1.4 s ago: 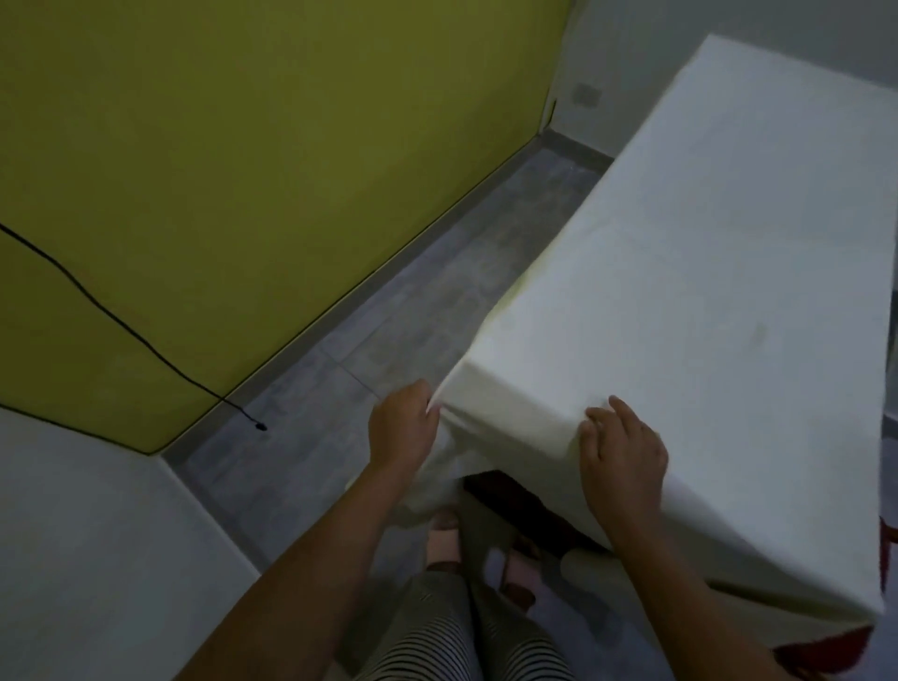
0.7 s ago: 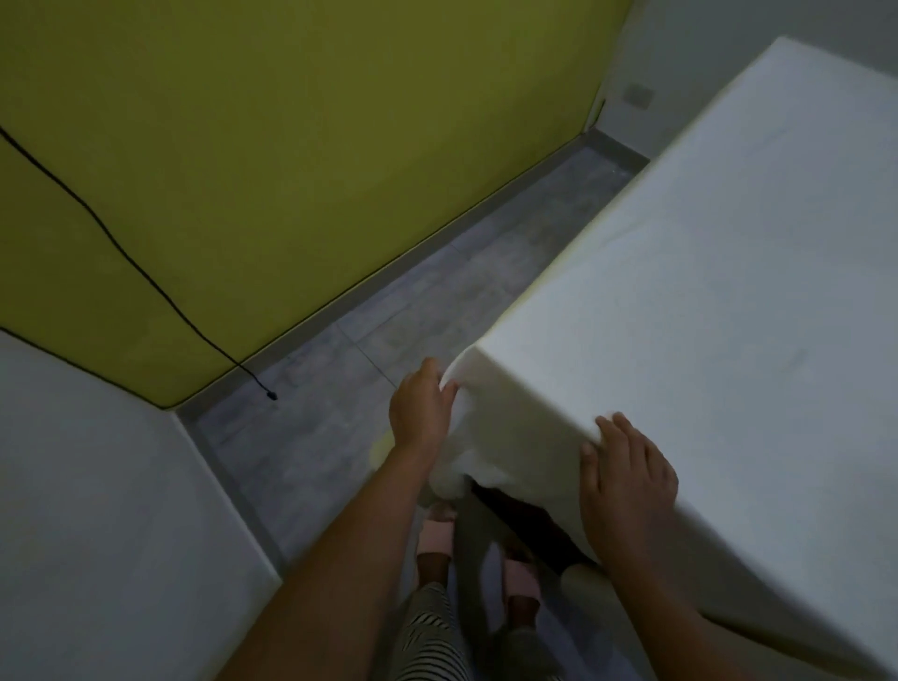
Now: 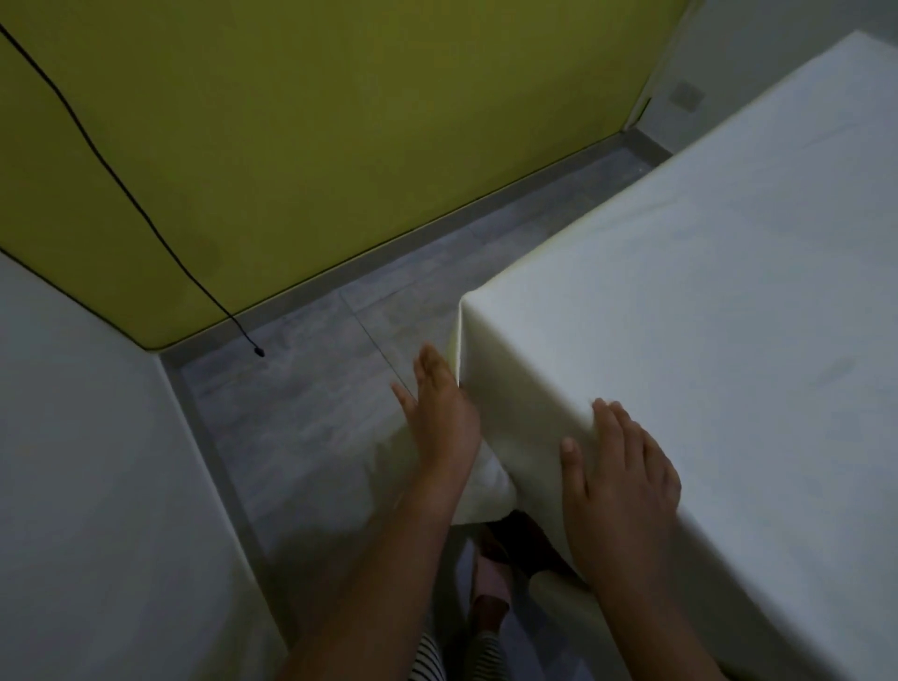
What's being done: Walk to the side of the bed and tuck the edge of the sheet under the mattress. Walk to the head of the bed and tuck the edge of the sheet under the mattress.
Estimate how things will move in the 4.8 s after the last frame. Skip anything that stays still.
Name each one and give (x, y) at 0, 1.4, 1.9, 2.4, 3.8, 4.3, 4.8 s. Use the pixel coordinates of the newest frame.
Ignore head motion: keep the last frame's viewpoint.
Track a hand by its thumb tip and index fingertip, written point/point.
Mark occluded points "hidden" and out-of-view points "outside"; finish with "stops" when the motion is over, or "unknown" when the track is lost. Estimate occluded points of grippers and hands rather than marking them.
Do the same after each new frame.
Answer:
white cloth sheet: (730, 337) (800, 347) (829, 353) stops
left hand: (444, 383)/(414, 344) (470, 441)/(473, 389) (323, 299)/(314, 258) (263, 244)/(259, 222) (570, 25)/(573, 21) outside outside
right hand: (573, 445)/(599, 408) (598, 462)/(606, 414) (430, 328)/(431, 284) (341, 274)/(352, 258) (601, 68)/(617, 80) (683, 17)/(699, 30) (769, 2)/(780, 16)

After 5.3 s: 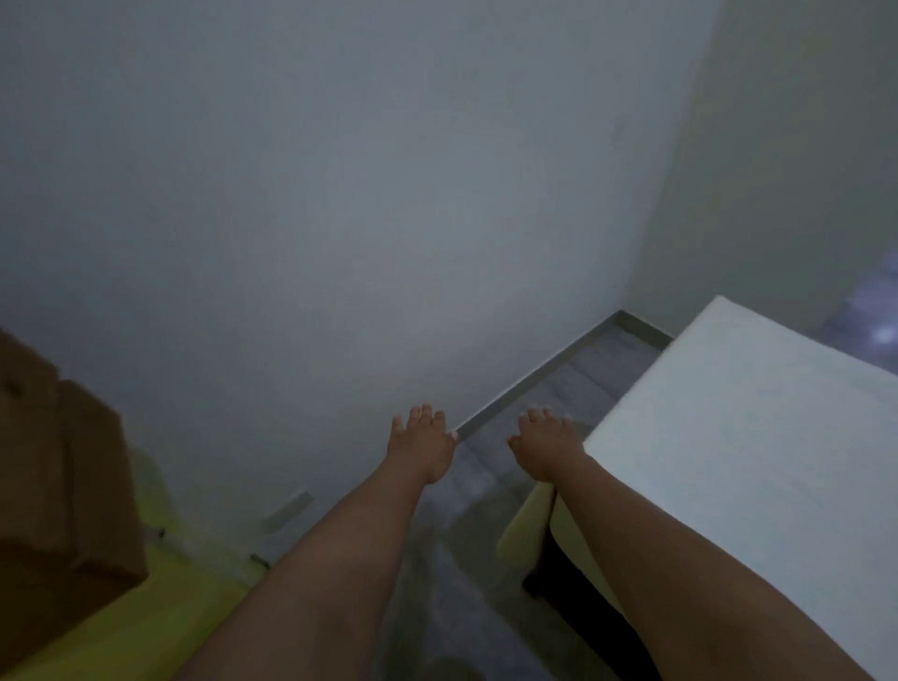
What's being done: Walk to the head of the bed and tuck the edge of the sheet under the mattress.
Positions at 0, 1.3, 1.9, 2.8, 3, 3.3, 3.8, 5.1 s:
white cloth sheet: (765, 477) (765, 477) outside outside outside outside (853, 502) (823, 424)
left hand: (452, 430)/(438, 406) (669, 407)/(707, 409) (646, 439)/(688, 454) (579, 459)/(601, 500) (576, 457)/(600, 499) (578, 452)/(598, 496) (581, 453)/(598, 495) (613, 437)/(625, 477)
right hand: (514, 434)/(523, 411) (674, 426)/(713, 454) (526, 473)/(542, 483) (532, 457)/(533, 459) (524, 461)/(518, 457) (544, 456)/(544, 470) (531, 459)/(531, 456) (559, 431)/(559, 446)

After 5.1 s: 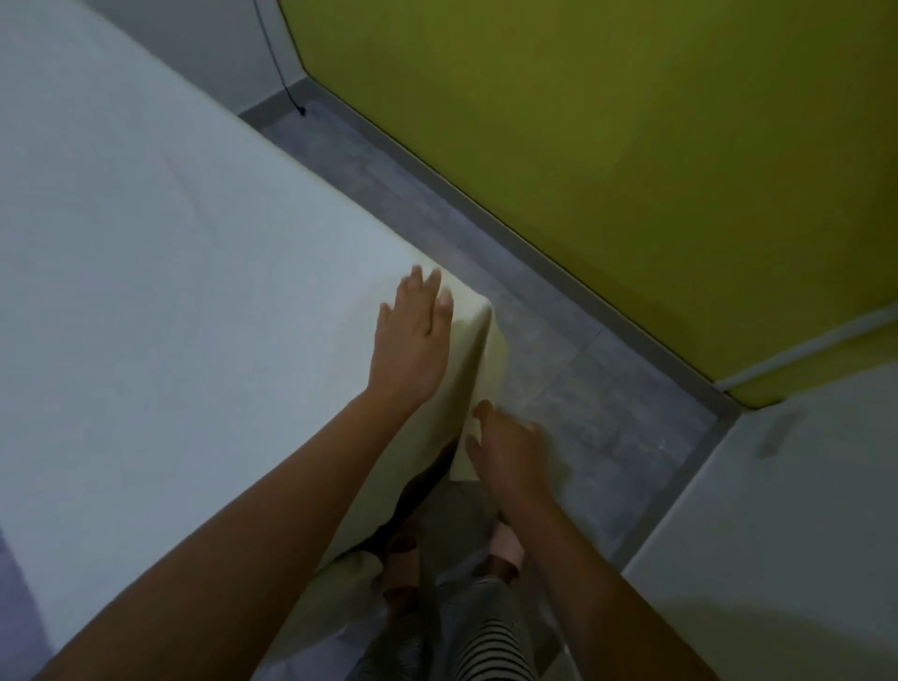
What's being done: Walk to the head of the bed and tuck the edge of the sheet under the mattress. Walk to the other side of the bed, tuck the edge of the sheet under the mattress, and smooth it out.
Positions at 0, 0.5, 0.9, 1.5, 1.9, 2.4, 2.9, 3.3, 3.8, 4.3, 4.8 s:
white cloth sheet: (175, 309) outside outside outside (107, 324) (153, 312) (196, 288) (205, 278) (235, 257) stops
left hand: (440, 294)/(433, 265) (275, 391)/(248, 364) (151, 530)/(99, 512) outside (164, 679)/outside outside outside outside/(165, 677) outside (140, 597)/(100, 574) (99, 569)/(82, 523)
right hand: (478, 429)/(478, 410) (480, 317)/(470, 328) (312, 413)/(300, 373) (267, 484)/(253, 438) (276, 490)/(256, 452) (268, 528)/(240, 479) (275, 525)/(247, 480) (289, 526)/(257, 479) (251, 539)/(225, 491) (190, 535)/(168, 491) (145, 539)/(159, 471)

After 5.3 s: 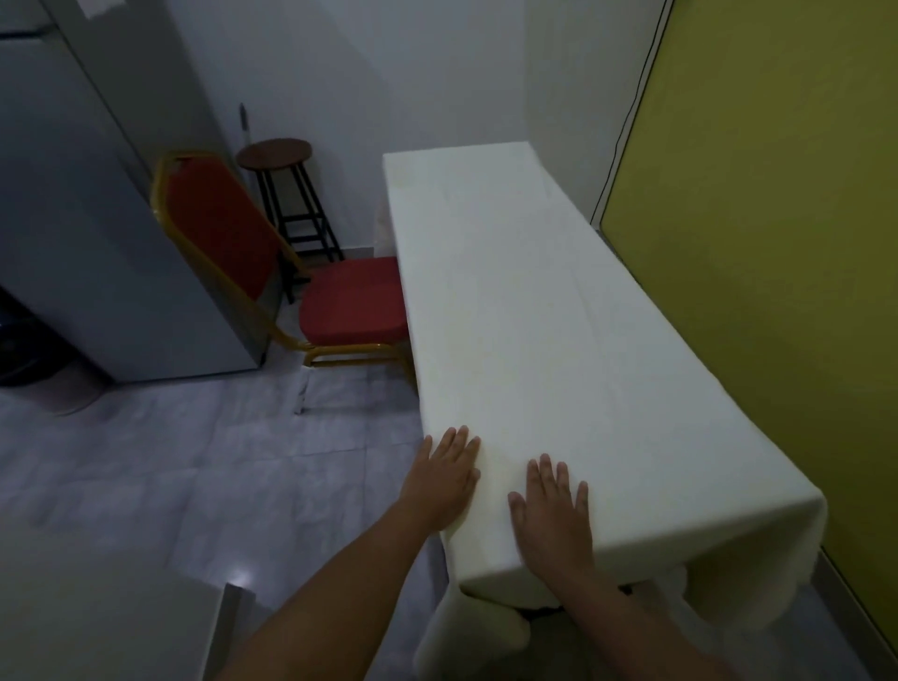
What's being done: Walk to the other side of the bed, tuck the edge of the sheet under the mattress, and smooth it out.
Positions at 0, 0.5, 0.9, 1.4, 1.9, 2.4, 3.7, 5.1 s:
left hand: (473, 464)/(473, 430) (436, 404)/(449, 379) (478, 387)/(497, 367) (476, 333)/(497, 319) (446, 264)/(463, 254) (501, 330)/(527, 324) (462, 270)/(483, 263) (427, 186)/(431, 177)
right hand: (513, 488)/(535, 455) (483, 436)/(514, 424) (507, 443)/(544, 444) (474, 373)/(509, 373) (400, 303)/(420, 309) (498, 360)/(531, 371) (460, 310)/(488, 319) (439, 200)/(454, 195)

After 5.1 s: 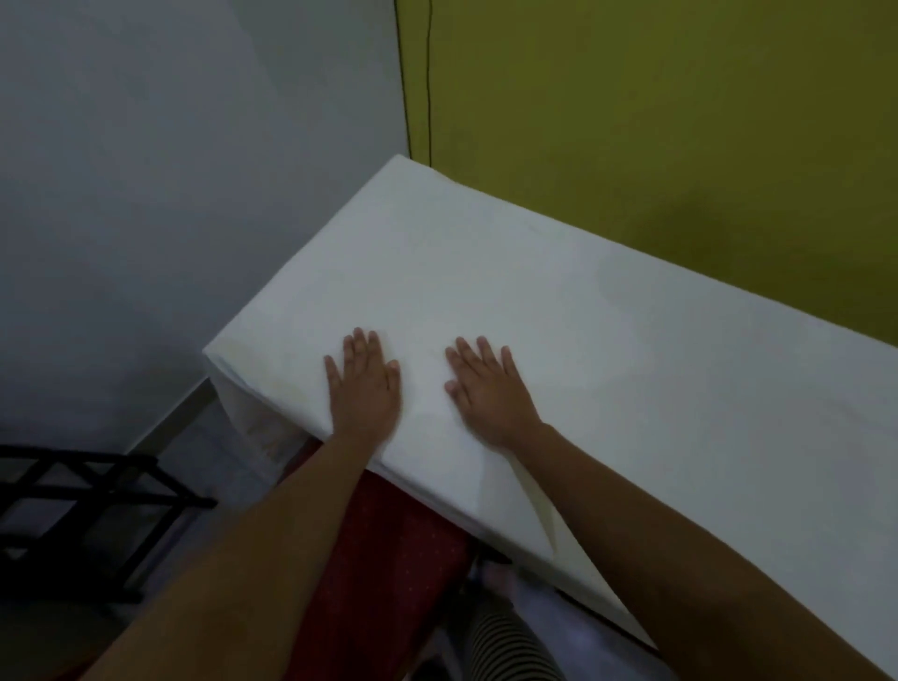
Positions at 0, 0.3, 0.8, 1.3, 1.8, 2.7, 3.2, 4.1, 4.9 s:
white cloth sheet: (575, 379) (566, 379) (555, 402) (573, 377) (571, 380) (603, 381) stops
left hand: (388, 362)/(366, 334) (412, 318)/(393, 292) (409, 315)/(389, 292) (345, 318)/(330, 292) (293, 343)/(288, 313) (248, 359)/(229, 325) (337, 363)/(325, 318) (545, 456)/(531, 407) (539, 449)/(518, 393)
right hand: (451, 379)/(452, 345) (487, 286)/(487, 261) (566, 229)/(579, 220) (404, 377)/(399, 348) (321, 450)/(330, 408) (347, 329)/(363, 300) (437, 373)/(456, 345) (784, 631)/(830, 613) (764, 530)/(788, 478)

